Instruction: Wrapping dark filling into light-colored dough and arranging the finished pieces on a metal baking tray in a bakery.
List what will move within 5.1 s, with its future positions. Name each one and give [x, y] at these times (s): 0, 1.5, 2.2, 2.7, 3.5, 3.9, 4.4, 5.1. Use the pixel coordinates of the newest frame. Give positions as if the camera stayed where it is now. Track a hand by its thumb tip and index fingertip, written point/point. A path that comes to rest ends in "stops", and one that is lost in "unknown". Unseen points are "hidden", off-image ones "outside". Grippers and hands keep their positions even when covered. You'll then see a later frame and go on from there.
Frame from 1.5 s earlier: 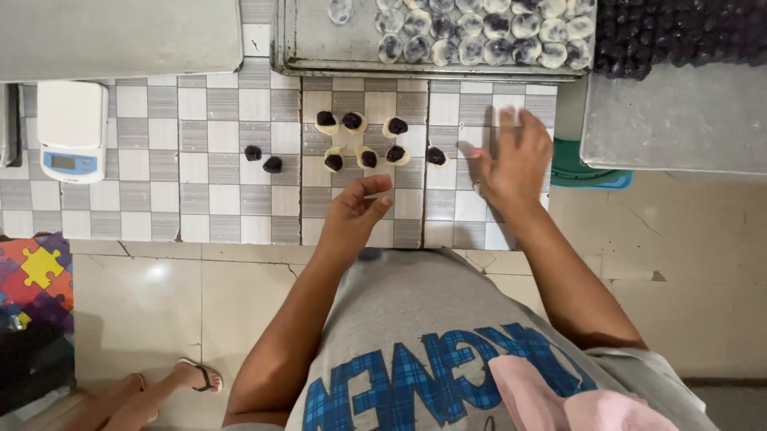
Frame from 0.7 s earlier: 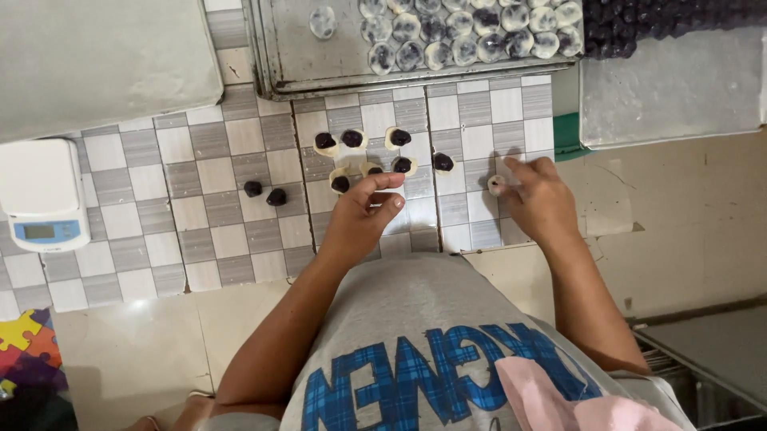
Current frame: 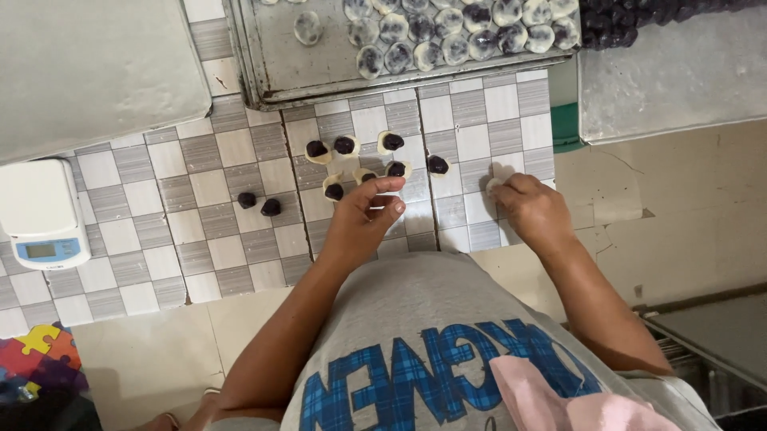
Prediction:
dough piece with dark filling: [437, 165] [443, 181] [461, 189] [451, 213] [447, 195] [445, 197] [446, 198] [471, 180]
left hand: [405, 205]/[403, 184] [418, 212]/[414, 181] [451, 200]/[447, 181] [449, 220]/[452, 191] [441, 210]/[437, 183] [438, 208]/[436, 192] [434, 208]/[440, 184] [459, 204]/[463, 173]
right hand: [498, 198]/[498, 196] [449, 193]/[442, 169] [461, 198]/[464, 175] [463, 212]/[455, 187] [456, 210]/[470, 160] [451, 191]/[447, 180] [453, 197]/[453, 187] [486, 182]/[474, 174]

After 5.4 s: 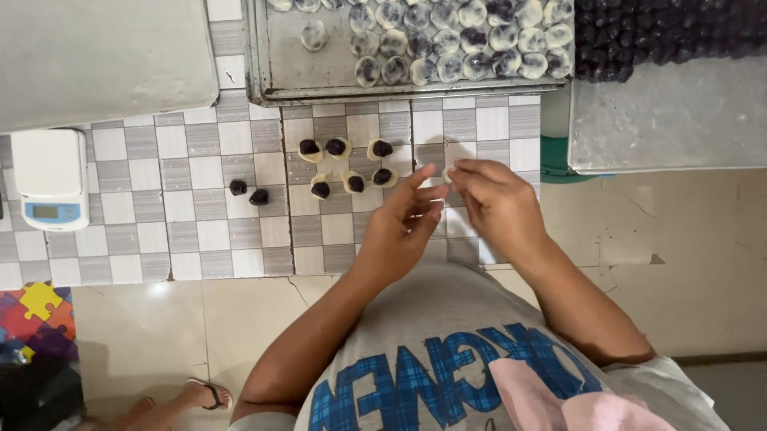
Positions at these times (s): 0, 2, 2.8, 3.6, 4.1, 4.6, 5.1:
flattened filled dough piece: hidden [477, 198] [477, 198] [476, 199] [473, 203] [478, 209] [452, 189]
dough piece with dark filling: [451, 175] [462, 157] [459, 159] [460, 165] [409, 119] [334, 52] [327, 58]
right hand: [456, 180]/[448, 174] [461, 167]/[456, 155] [482, 171]/[515, 112] [479, 203]/[488, 171] [477, 206]/[481, 193] [485, 215]/[488, 209] [451, 194]/[453, 179]

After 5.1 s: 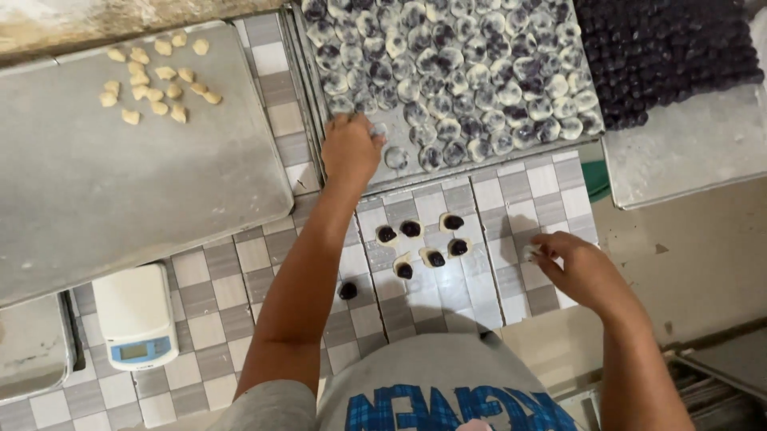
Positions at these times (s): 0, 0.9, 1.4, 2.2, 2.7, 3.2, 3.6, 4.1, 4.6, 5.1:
flattened filled dough piece: [531, 251] [511, 239] [513, 242] [513, 242] [471, 219] [402, 164] stops
flattened filled dough piece: [378, 132] [391, 118] stops
left hand: [381, 136]/[370, 134] [398, 134]/[383, 122] [409, 155]/[404, 151] [417, 158]/[397, 125] [393, 138]/[372, 99] [396, 186]/[379, 163] [417, 177]/[389, 153] [429, 196]/[408, 153] [412, 243]/[397, 210] [458, 264]/[441, 220]
right hand: [538, 259]/[532, 243] [519, 247]/[508, 231] [521, 252]/[509, 235] [521, 250]/[508, 234] [477, 225]/[467, 217] [432, 207]/[427, 193] [448, 221]/[441, 203] [474, 224]/[473, 202] [450, 220]/[440, 208] [452, 241]/[453, 235]

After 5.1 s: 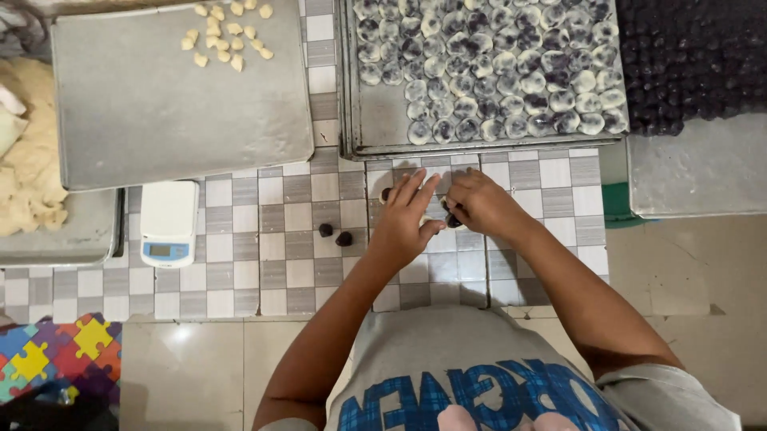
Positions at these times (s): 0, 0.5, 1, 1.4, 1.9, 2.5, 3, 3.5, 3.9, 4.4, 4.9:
dough piece with dark filling: [448, 204] [526, 204] [579, 208] [564, 210] [568, 208] [550, 200] [531, 207] [521, 197] [524, 201] [527, 207] [530, 213]
left hand: [448, 225]/[439, 180] [531, 222]/[527, 195] [591, 221]/[582, 201] [578, 220]/[567, 202] [576, 221]/[571, 201] [566, 230]/[541, 194] [508, 235]/[473, 206] [504, 235]/[476, 207] [505, 234]/[484, 207] [502, 233]/[481, 207] [511, 233]/[496, 209]
right hand: [452, 213]/[454, 206] [535, 209]/[533, 190] [602, 221]/[606, 191] [587, 215]/[579, 206] [588, 207]/[586, 205] [569, 210]/[559, 199] [550, 212]/[528, 198] [531, 219]/[517, 200] [526, 217]/[527, 199] [500, 194]/[497, 146] [529, 215]/[524, 190]

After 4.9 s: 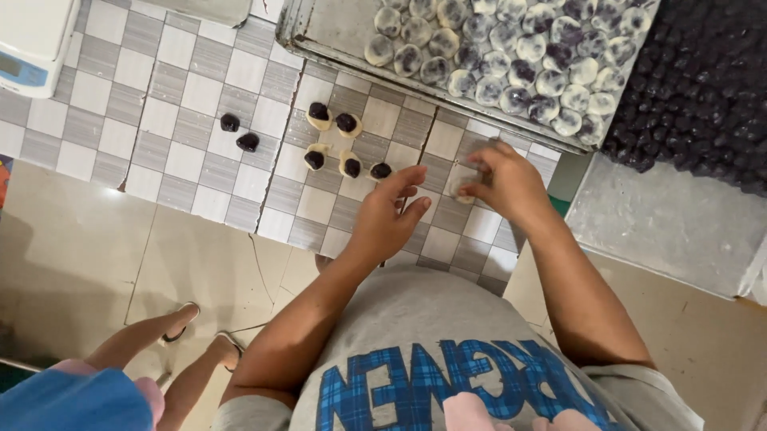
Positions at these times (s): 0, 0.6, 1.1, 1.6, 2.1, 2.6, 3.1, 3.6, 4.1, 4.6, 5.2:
dough piece with dark filling: [465, 192] [461, 191] [460, 193] [397, 54] outside stops
dough piece with dark filling: [381, 171] [381, 171] [381, 171] [381, 171] [381, 171] [376, 181] [422, 217] [455, 216] [463, 218] [462, 234] [464, 242]
left hand: [426, 202]/[423, 171] [392, 206]/[388, 171] [265, 173]/[260, 138] [226, 132]/[229, 95] [251, 112]/[261, 81] [342, 188]/[352, 140] [414, 232]/[423, 202] [453, 247]/[449, 204] [449, 226]/[447, 210] [452, 226]/[446, 192] [473, 269]/[474, 236]
right hand: [460, 192]/[468, 164] [460, 199]/[464, 186] [456, 196]/[458, 189] [393, 68]/[385, 61] [385, 156]/[400, 133] [378, 201]/[379, 191] [409, 235]/[418, 187] [458, 225]/[460, 199] [467, 220]/[465, 197] [462, 248]/[461, 220] [459, 251]/[466, 222]

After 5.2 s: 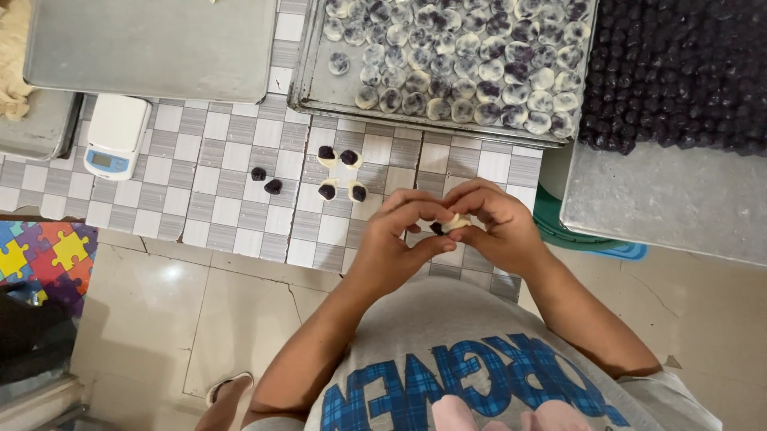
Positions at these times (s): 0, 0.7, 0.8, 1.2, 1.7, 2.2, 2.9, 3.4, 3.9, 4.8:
dough piece with dark filling: [447, 224] [442, 210] [443, 208] [439, 214] [431, 210] [433, 215] [437, 209] [442, 198] [437, 207] [439, 211]
left hand: [457, 243]/[451, 214] [448, 223]/[439, 206] [448, 218]/[438, 210] [448, 232]/[430, 204] [441, 225]/[428, 202] [443, 228]/[436, 201] [442, 220]/[439, 196] [442, 224]/[436, 187] [427, 204]/[434, 188] [432, 208]/[450, 207]
right hand: [448, 236]/[449, 210] [445, 220]/[441, 202] [443, 223]/[440, 202] [444, 211]/[442, 200] [443, 217]/[440, 201] [444, 218]/[440, 211] [449, 209]/[444, 203] [457, 198]/[450, 186] [450, 199]/[436, 198] [436, 220]/[442, 209]

